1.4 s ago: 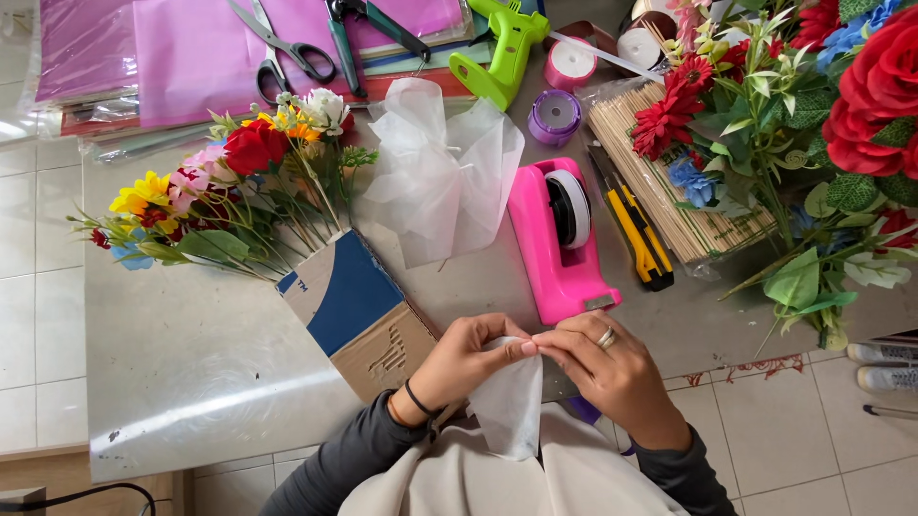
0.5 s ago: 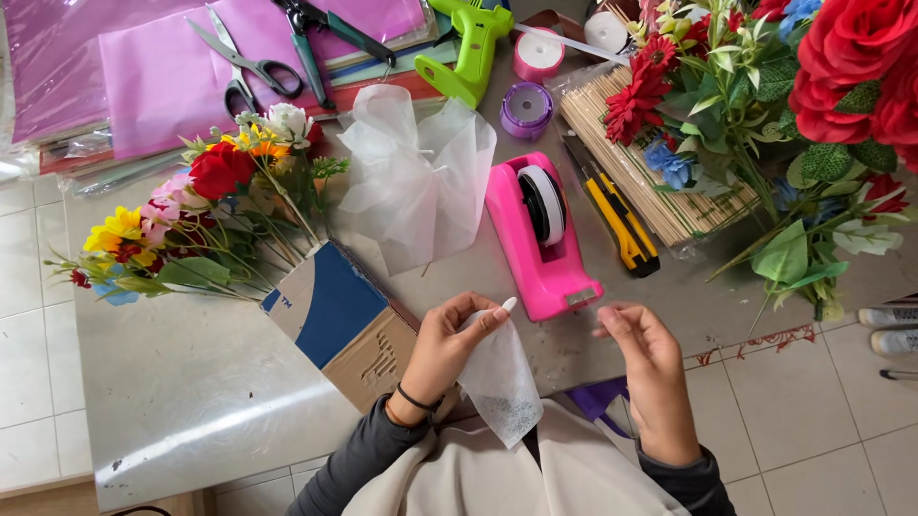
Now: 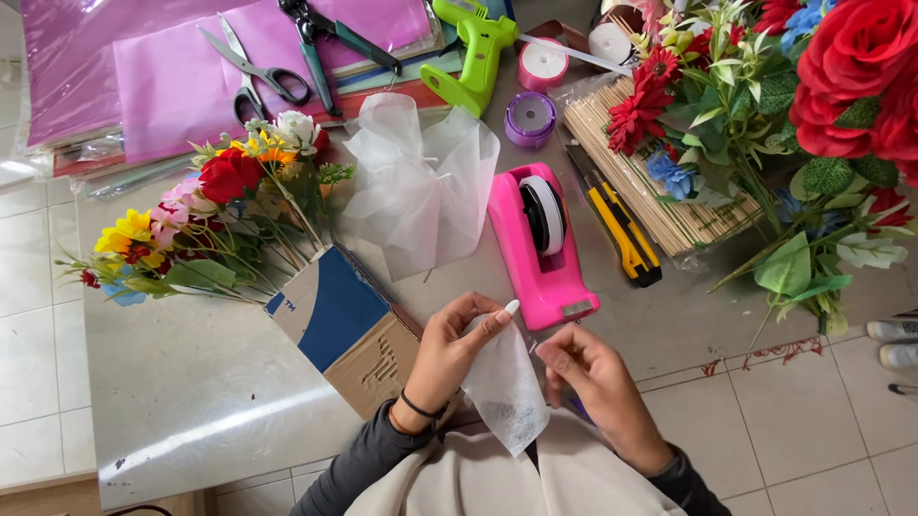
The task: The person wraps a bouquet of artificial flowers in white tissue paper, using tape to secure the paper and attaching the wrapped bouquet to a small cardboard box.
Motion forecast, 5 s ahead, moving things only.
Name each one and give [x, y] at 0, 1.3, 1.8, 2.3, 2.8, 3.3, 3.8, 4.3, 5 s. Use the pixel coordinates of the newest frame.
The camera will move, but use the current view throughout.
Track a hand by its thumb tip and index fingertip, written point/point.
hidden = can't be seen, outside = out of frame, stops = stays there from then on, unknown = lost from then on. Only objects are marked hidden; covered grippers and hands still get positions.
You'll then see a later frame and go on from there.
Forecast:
white tissue paper piece: [505, 384] [523, 405] [490, 394] [504, 408] [480, 395] [454, 416] [494, 363] [475, 433] [475, 438]
left hand: [508, 314]/[501, 325] [524, 339]/[507, 351] [512, 336]/[524, 315] [523, 358]/[516, 372] [486, 321]/[514, 353] [510, 360]/[519, 368] [541, 375]/[513, 322] [516, 367]/[523, 377] [510, 377]/[517, 388]
right hand: [540, 349]/[545, 363] [538, 337]/[539, 330] [532, 337]/[533, 332] [536, 353]/[537, 344] [530, 346]/[530, 339] [529, 361]/[518, 351] [524, 334]/[533, 341] [528, 356]/[533, 357] [514, 363]/[525, 362]

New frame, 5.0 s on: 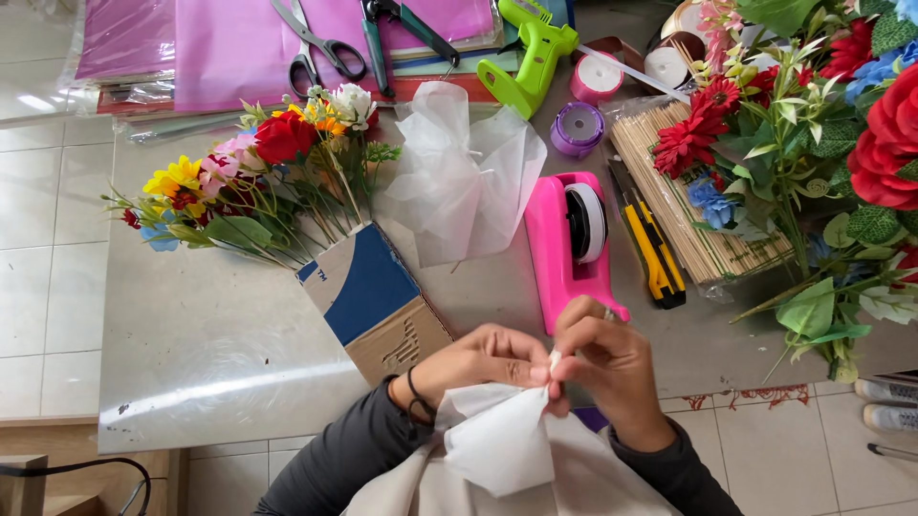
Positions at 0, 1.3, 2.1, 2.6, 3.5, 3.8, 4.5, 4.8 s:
artificial flower bouquet on cardboard box: [331, 238] [331, 238] [331, 238] [331, 238] [331, 238] [331, 238] [312, 250] [287, 243]
white tissue paper piece: [502, 433] [365, 330] hidden hidden hidden hidden hidden hidden
bunch of folded white tissue pieces: [448, 168] [448, 168] [445, 154] [441, 153] [104, 347] [201, 304] [173, 304] [173, 304]
white tissue paper sheet: hidden hidden hidden [569, 130] [423, 231] stops
white tissue paper sheet: hidden hidden hidden [615, 104] [499, 224] stops
left hand: [544, 377]/[549, 389] [348, 295]/[352, 284] [449, 228]/[447, 231] [453, 182]/[456, 193] [117, 360]/[114, 339] [264, 307]/[256, 283] [448, 357]/[419, 351] [417, 315]/[401, 320]
right hand: [550, 364]/[557, 364] [465, 209]/[462, 127] [480, 217]/[490, 178] [642, 162]/[639, 136] [602, 255]/[576, 247] [504, 373]/[497, 367] [525, 388]/[523, 361] [549, 384]/[550, 347]

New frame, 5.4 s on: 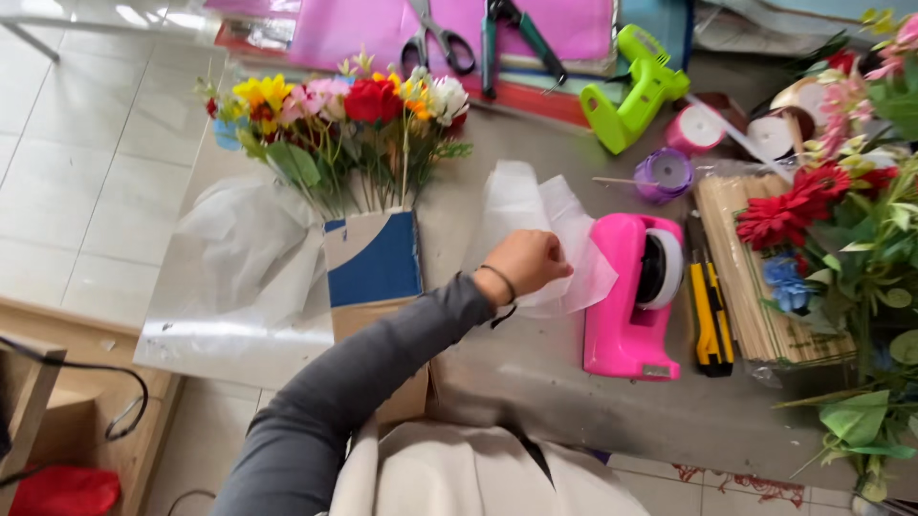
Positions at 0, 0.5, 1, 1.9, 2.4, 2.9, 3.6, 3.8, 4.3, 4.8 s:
white tissue paper sheet: [514, 215] [515, 259] [286, 304] [302, 299] [315, 298] [296, 310] [298, 362] [289, 336] [298, 332] [350, 306]
left hand: [580, 271]/[554, 268] [482, 245]/[475, 230] [336, 320]/[323, 310] [308, 314]/[288, 333] [311, 360]/[320, 370] [339, 325]/[309, 382] [413, 355]/[423, 347] [401, 328]/[390, 334] [417, 323]/[419, 313] [433, 343]/[449, 344]
right hand: [753, 418]/[802, 326] [558, 260]/[571, 230] [477, 360]/[448, 346] [417, 267]/[450, 294] [410, 264]/[447, 291] [374, 372]/[376, 380] [413, 370]/[429, 395] [438, 365]/[452, 372] [440, 353]/[439, 337] [460, 341]/[459, 336]

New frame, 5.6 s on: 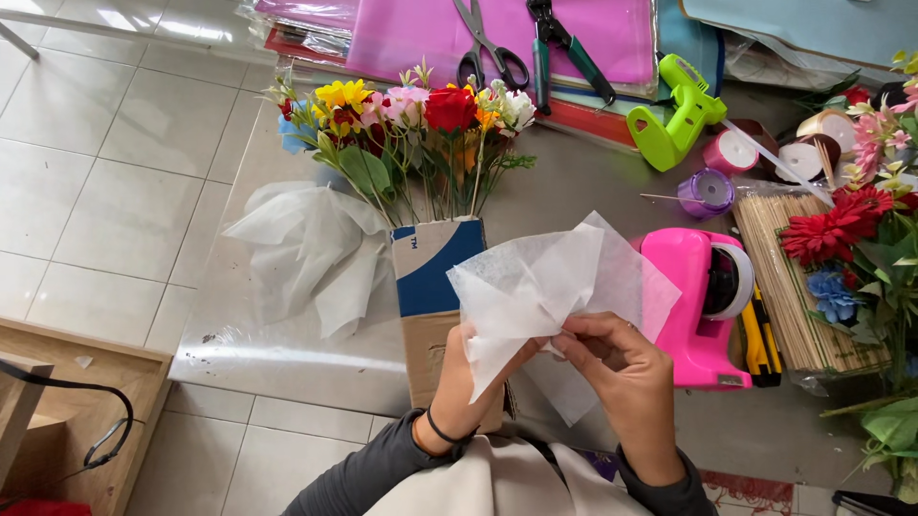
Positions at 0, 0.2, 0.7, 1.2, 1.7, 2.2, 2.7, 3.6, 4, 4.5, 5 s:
white tissue paper sheet: [528, 301] [528, 292] [519, 297] [519, 299] [535, 299] [622, 330] [667, 381] [620, 388] [624, 391] [630, 387] [658, 410]
left hand: [540, 341]/[543, 338] [569, 360]/[543, 369] [551, 343]/[547, 320] [548, 338]/[541, 347] [574, 347]/[557, 313] [556, 282]/[545, 266] [708, 360]/[707, 348] [657, 351]/[641, 347] [658, 350]/[646, 346] [661, 345]/[646, 347] [678, 363]/[671, 363]
right hand: [559, 343]/[564, 328] [563, 339]/[566, 331] [564, 344]/[565, 335] [553, 358]/[555, 341] [583, 360]/[586, 346] [701, 354]/[704, 351] [737, 363]/[746, 353] [728, 353]/[718, 362] [729, 351]/[720, 356] [735, 425]/[715, 421] [738, 417]/[725, 424]

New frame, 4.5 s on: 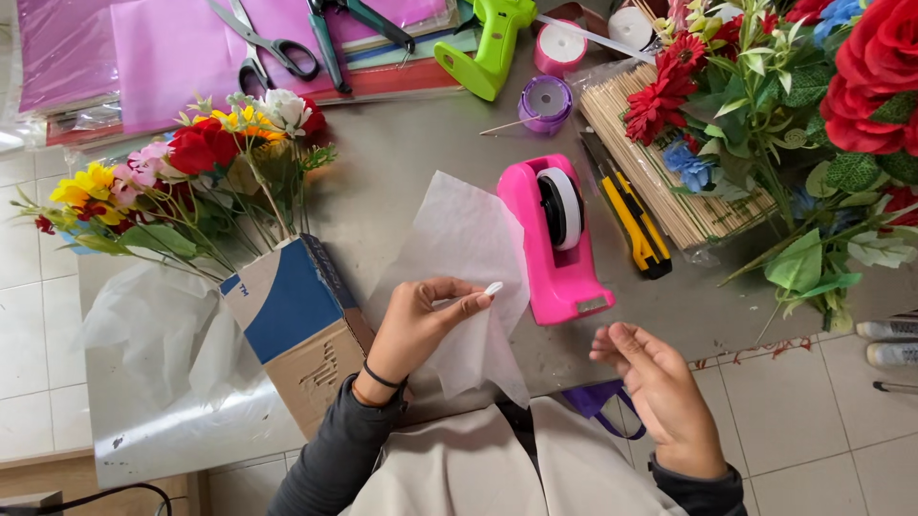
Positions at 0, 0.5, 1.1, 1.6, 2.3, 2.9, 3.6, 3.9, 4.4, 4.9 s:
white tissue paper sheet: [476, 348] [497, 364] [514, 379] [509, 431] [465, 427] [470, 386] [450, 440] [464, 424] [463, 436] [484, 408]
left hand: [489, 298]/[489, 300] [501, 312]/[506, 311] [518, 324]/[512, 324] [525, 363]/[519, 372] [504, 344]/[499, 344] [526, 374]/[503, 323] [506, 356]/[525, 382] [513, 346]/[496, 340] [511, 353]/[527, 373] [505, 332]/[494, 323]
right hand: [618, 331]/[604, 332] [575, 341]/[575, 349] [530, 321]/[540, 313] [547, 355]/[533, 307] [518, 334]/[518, 331] [526, 325]/[519, 318] [523, 350]/[520, 348] [512, 330]/[532, 335] [557, 326]/[536, 299] [512, 324]/[509, 314]

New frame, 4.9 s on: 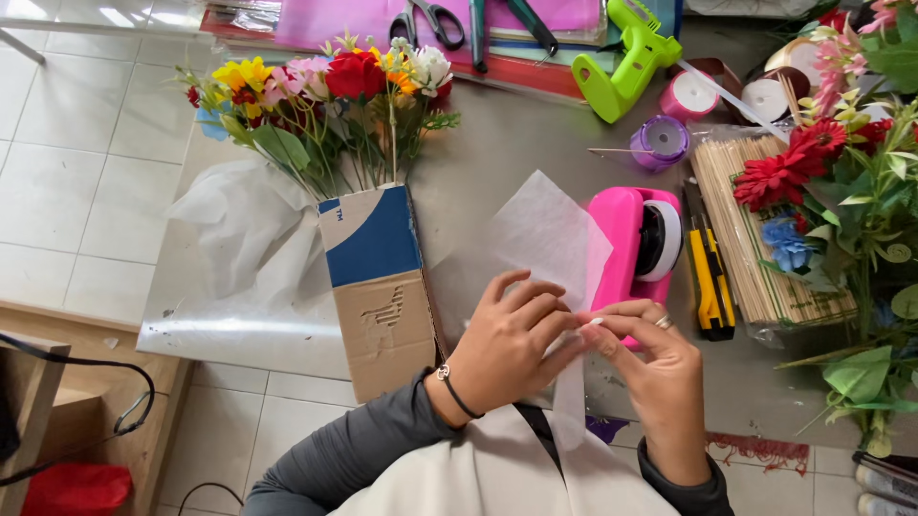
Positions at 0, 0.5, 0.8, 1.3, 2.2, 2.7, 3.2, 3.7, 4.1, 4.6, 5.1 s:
artificial flower bouquet on cardboard box: [356, 201] [356, 201] [356, 201] [356, 201] [356, 201] [366, 199] [376, 200] stops
white tissue paper sheet: [568, 390] [502, 400] [547, 391] [500, 441] [244, 276] stops
white tissue paper sheet: [534, 244] [534, 244] [534, 244] [534, 244] [533, 286] [469, 80] [413, 253] [413, 306] [441, 298] [428, 295] [419, 301]
left hand: [588, 333]/[577, 322] [574, 374]/[574, 390] [572, 388]/[555, 350] [530, 409]/[532, 427] [286, 226]/[274, 214] [363, 234]/[395, 226] [382, 257]/[373, 244] [353, 291]/[362, 266] [330, 276]/[341, 294] [369, 281]/[331, 321] [355, 301]/[351, 350]
right hand: [587, 331]/[586, 321] [586, 366]/[572, 361] [562, 348]/[574, 360] [520, 414]/[541, 394] [527, 220]/[552, 192] [496, 168]/[526, 171] [417, 347]/[396, 317] [460, 386]/[496, 380] [488, 270]/[503, 296] [501, 321]/[492, 351] [431, 327]/[436, 385]

